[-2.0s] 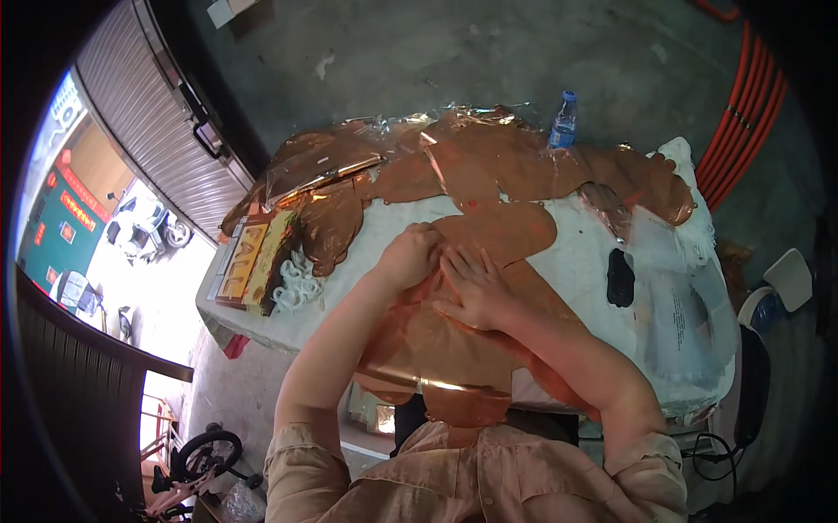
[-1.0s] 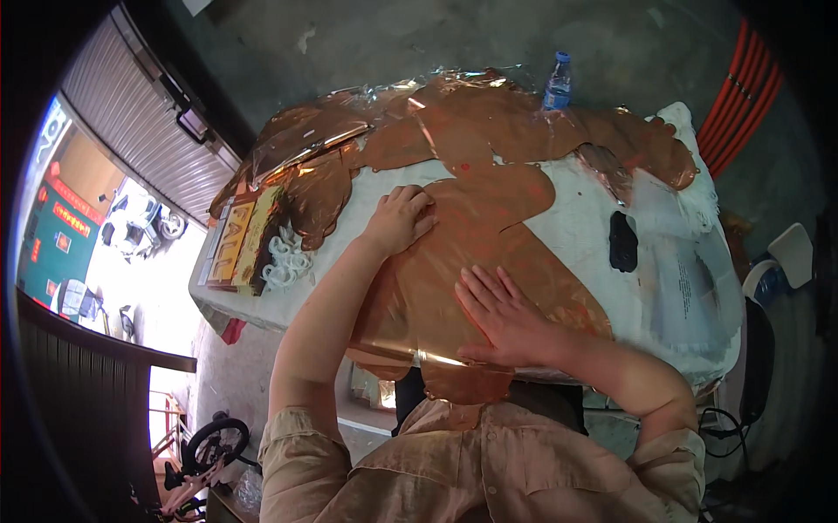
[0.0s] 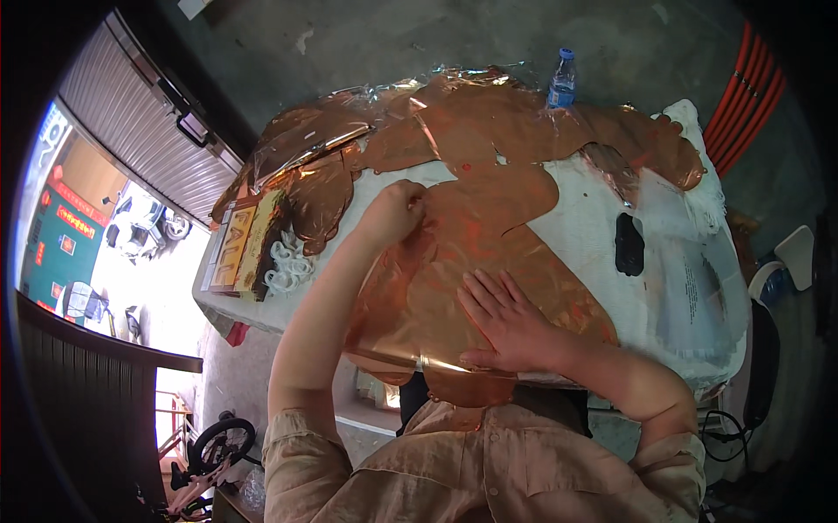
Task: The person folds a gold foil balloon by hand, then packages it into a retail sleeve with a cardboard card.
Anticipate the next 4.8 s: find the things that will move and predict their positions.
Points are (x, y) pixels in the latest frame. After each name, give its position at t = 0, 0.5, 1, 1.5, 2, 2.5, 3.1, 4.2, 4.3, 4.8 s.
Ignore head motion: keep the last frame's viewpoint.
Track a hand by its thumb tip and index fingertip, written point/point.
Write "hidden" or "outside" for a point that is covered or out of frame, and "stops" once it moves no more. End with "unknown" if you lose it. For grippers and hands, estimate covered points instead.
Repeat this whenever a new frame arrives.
gold foil balloon: (465, 281) (470, 280) (487, 279) (484, 282) (468, 272) (456, 286) (459, 282) (454, 277) (454, 275) (443, 277)
left hand: (425, 202)/(423, 197) (475, 225)/(480, 217) (486, 232)/(485, 212) (476, 225)/(486, 209) (472, 228)/(475, 216) (466, 231)/(468, 227) (467, 229)/(465, 228) (475, 214)/(481, 203) (478, 212)/(482, 198) (434, 193)/(430, 183)
right hand: (464, 357)/(465, 289) (464, 355)/(465, 287) (540, 290)/(547, 277) (559, 287)/(573, 294) (433, 314)/(440, 315) (448, 321)/(464, 261) (479, 286)/(487, 241) (467, 300)/(478, 249) stops

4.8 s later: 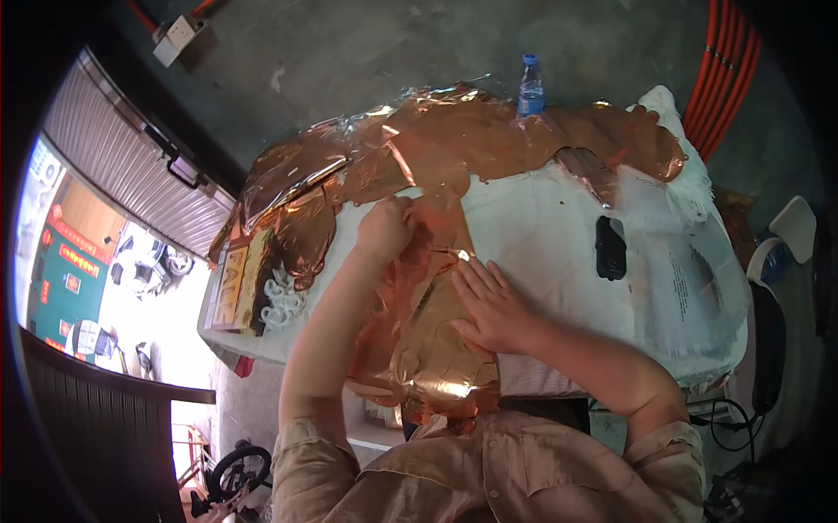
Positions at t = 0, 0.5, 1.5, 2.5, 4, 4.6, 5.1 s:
gold foil balloon: (429, 298) (432, 303) (440, 304) (429, 308) (444, 309) stops
left hand: (414, 217)/(411, 207) (397, 302)/(394, 290) (463, 249)/(465, 226) (360, 352)/(338, 345) (402, 379)/(405, 365) (432, 360)/(423, 313) (432, 362)/(422, 315)
right hand: (456, 322)/(460, 272) (461, 318)/(462, 268) (458, 317)/(462, 267) (454, 320)/(462, 264) (462, 313)/(460, 262) (475, 295)/(461, 261) (450, 310)/(441, 263)

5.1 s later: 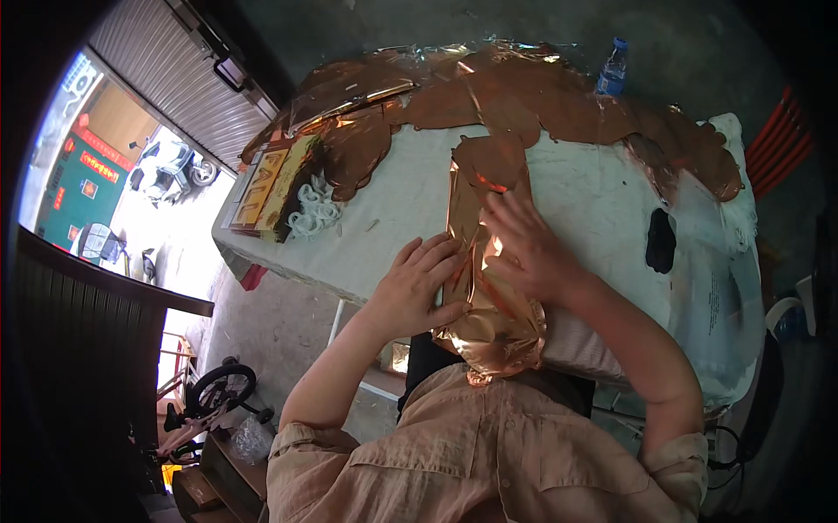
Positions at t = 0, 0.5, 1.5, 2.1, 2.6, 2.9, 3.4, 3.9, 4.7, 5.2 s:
left hand: (463, 307)/(464, 254) (433, 309)/(431, 292) (440, 342)/(438, 342) (438, 353)/(436, 344) (439, 329)/(446, 304) (445, 318)/(457, 293) (458, 236)/(461, 202) (462, 244)/(472, 207) (469, 249)/(474, 206) (449, 278)/(461, 249)

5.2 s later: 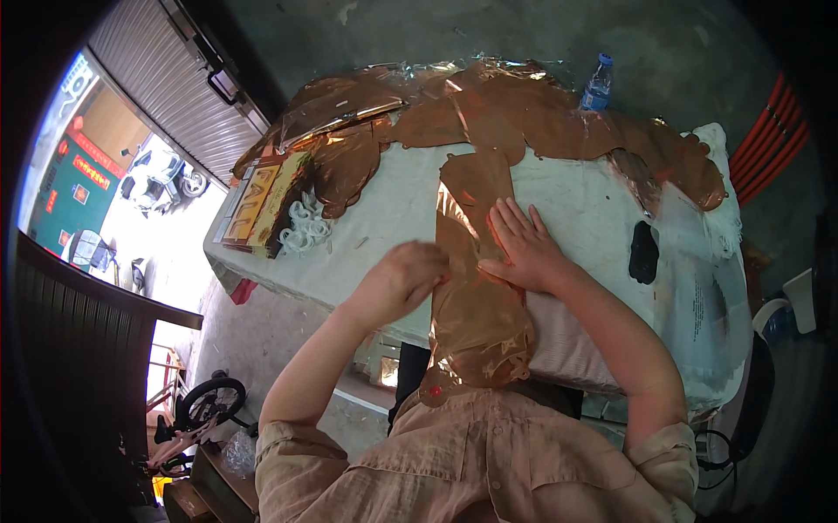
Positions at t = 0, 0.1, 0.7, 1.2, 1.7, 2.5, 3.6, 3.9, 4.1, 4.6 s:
gold foil balloon: (479, 269) (479, 271) (479, 293) (477, 292) (494, 237) (477, 234) (470, 245) stops
left hand: (436, 294)/(447, 265) (428, 313)/(443, 288) (446, 317)/(466, 300) (444, 305)/(457, 291) (456, 267)/(454, 270) (438, 264)/(433, 241) (436, 305)/(430, 253) (435, 301)/(426, 258) (433, 302)/(436, 263) (434, 308)/(449, 293)

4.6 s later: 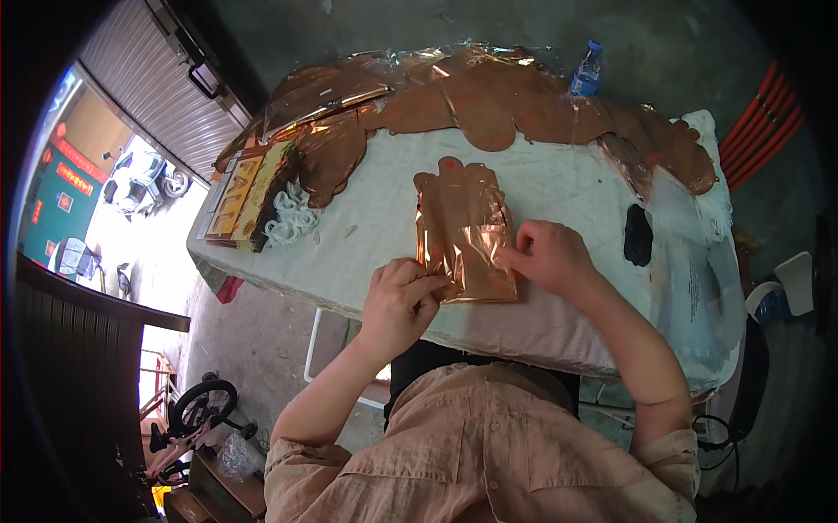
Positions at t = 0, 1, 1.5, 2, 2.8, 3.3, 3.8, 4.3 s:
left hand: (427, 297)/(442, 281) (422, 267)/(432, 251) (433, 243)/(428, 216) (433, 258)/(427, 211) (420, 249)/(419, 203) (422, 312)/(426, 279) (450, 254)/(452, 207) (454, 271)/(452, 218)

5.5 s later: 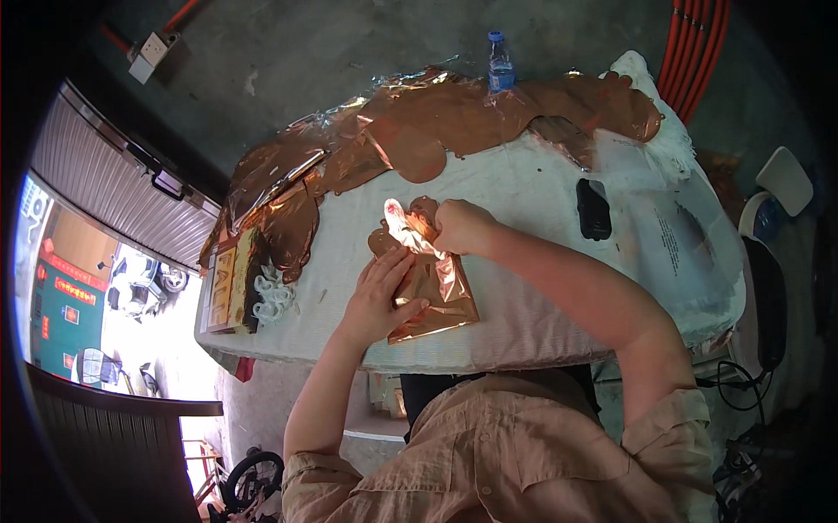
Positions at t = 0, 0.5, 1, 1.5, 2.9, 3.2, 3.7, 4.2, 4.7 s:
right hand: (441, 243)/(449, 241) (435, 245)/(439, 242) (433, 244)/(429, 221) (437, 246)/(436, 217) (461, 284)/(450, 270) (462, 268)/(448, 251) (473, 280)/(468, 258) (469, 288)/(458, 263) (465, 297)/(447, 266)

